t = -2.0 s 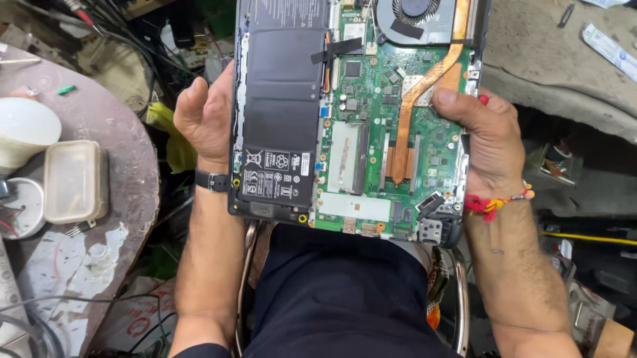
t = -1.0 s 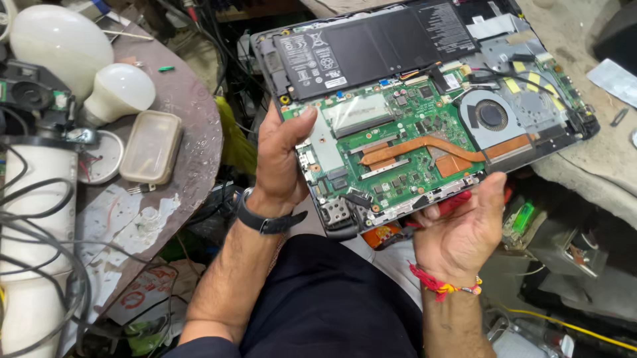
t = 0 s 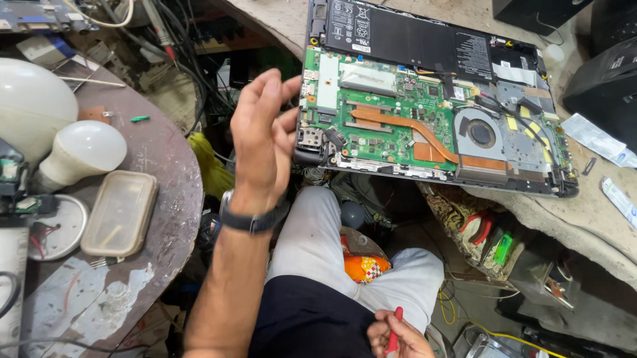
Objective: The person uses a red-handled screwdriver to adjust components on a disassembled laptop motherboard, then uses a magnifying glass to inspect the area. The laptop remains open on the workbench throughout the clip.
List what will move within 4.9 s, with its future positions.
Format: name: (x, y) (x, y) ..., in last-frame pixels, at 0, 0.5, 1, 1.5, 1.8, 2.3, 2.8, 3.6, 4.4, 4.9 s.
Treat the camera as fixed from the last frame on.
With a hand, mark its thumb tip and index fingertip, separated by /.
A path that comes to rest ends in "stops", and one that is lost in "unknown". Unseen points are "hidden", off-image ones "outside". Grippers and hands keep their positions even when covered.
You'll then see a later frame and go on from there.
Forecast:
open laptop with exposed motherboard: (434, 97) (434, 76) (401, 39) (393, 52) stops
red-handled screwdriver: (393, 340) (556, 266) (479, 20) (433, 4) (422, 32) (409, 41) (406, 44) (395, 48) (393, 49) (402, 50)
left hand: (274, 87)/(280, 72) (319, 98)/(297, 59) (311, 21)/(280, 1) outside (350, 8)/outside (347, 12)/outside (349, 16)/outside (351, 31)/(328, 4) stops
right hand: (393, 312)/(376, 314) (545, 286)/(548, 259) (463, 34)/(473, 18) (396, 17)/(416, 2) (382, 32)/(391, 26) (378, 43)/(384, 36) (377, 43)/(381, 35) (366, 43)/(368, 33) (364, 44)/(363, 35) (370, 44)/(372, 39)

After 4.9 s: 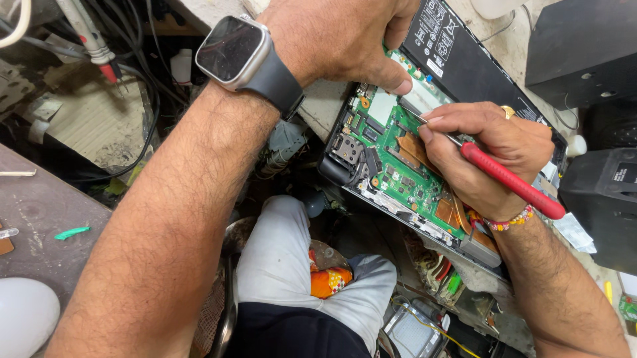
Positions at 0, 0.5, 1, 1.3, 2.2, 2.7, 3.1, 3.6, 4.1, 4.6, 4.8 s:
red-handled screwdriver: (478, 159) (474, 161) (475, 160) (476, 161) (480, 158) (482, 157) (479, 161) (488, 157) (475, 162) (469, 166) (466, 168)
left hand: (399, 90)/(378, 41) (400, 90)/(379, 42) (401, 89)/(379, 45) (401, 90)/(379, 45) (401, 91)/(381, 45) (400, 92)/(382, 44) (400, 92)/(382, 46) (401, 91)/(384, 43) (403, 89)/(389, 51) stops

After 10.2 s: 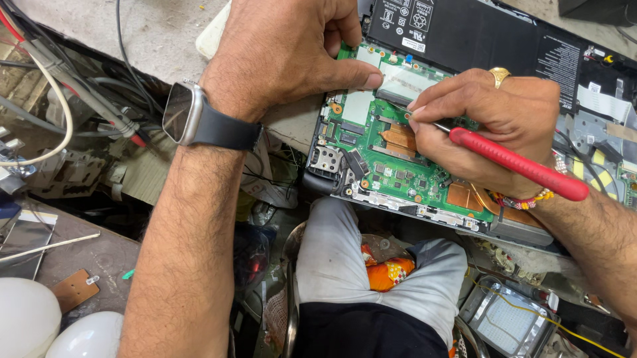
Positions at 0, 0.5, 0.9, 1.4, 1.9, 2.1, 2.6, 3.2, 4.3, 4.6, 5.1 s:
red-handled screwdriver: (476, 143) (484, 141) (481, 142) (480, 143) (485, 139) (482, 140) (488, 137) (490, 136) (488, 137) (482, 138) (487, 134)

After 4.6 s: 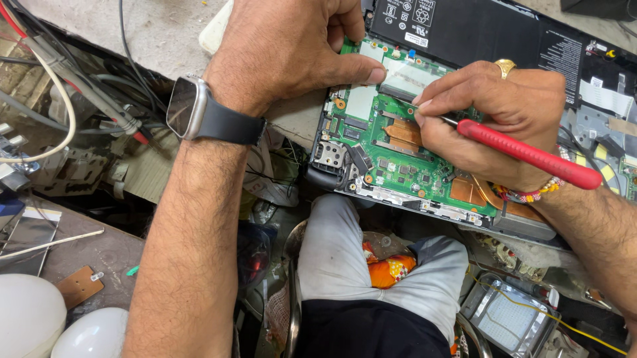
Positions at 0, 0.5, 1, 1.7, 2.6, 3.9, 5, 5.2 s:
red-handled screwdriver: (486, 135) (491, 131) (488, 129) (493, 131) (457, 160) stops
right hand: (426, 115)/(434, 110) (425, 114)/(433, 108) (423, 110)/(431, 103) (427, 110)/(434, 101) (402, 116)/(418, 120) stops

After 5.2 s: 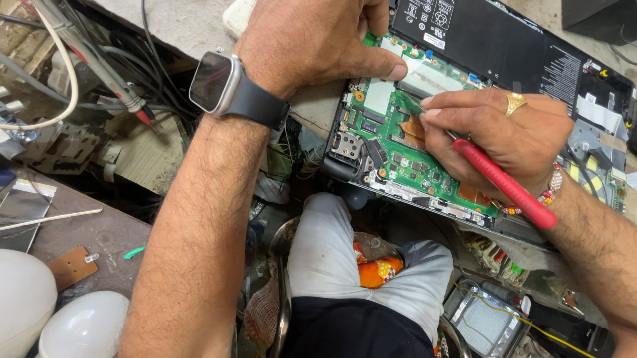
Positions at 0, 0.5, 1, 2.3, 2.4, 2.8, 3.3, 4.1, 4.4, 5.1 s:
red-handled screwdriver: (473, 157) (474, 153) (479, 148) (476, 155) (475, 153) (478, 149) (481, 158) (483, 157) (478, 153) (468, 145)
left hand: (396, 75)/(365, 33) (396, 75)/(367, 32) (396, 74)/(363, 34) (397, 73)/(365, 34) (397, 73)/(365, 34) (395, 73)/(364, 34) (396, 73)/(364, 35) (405, 61)/(372, 18) (396, 67)/(373, 15) (399, 64)/(374, 17)
right hand: (421, 115)/(436, 116) (420, 118)/(436, 117) (424, 113)/(437, 112) (427, 116)/(442, 118) (424, 114)/(440, 114) (426, 112)/(439, 115) (431, 114)/(441, 117) (431, 120)/(443, 119) (427, 117)/(437, 118) (416, 116)/(423, 115)

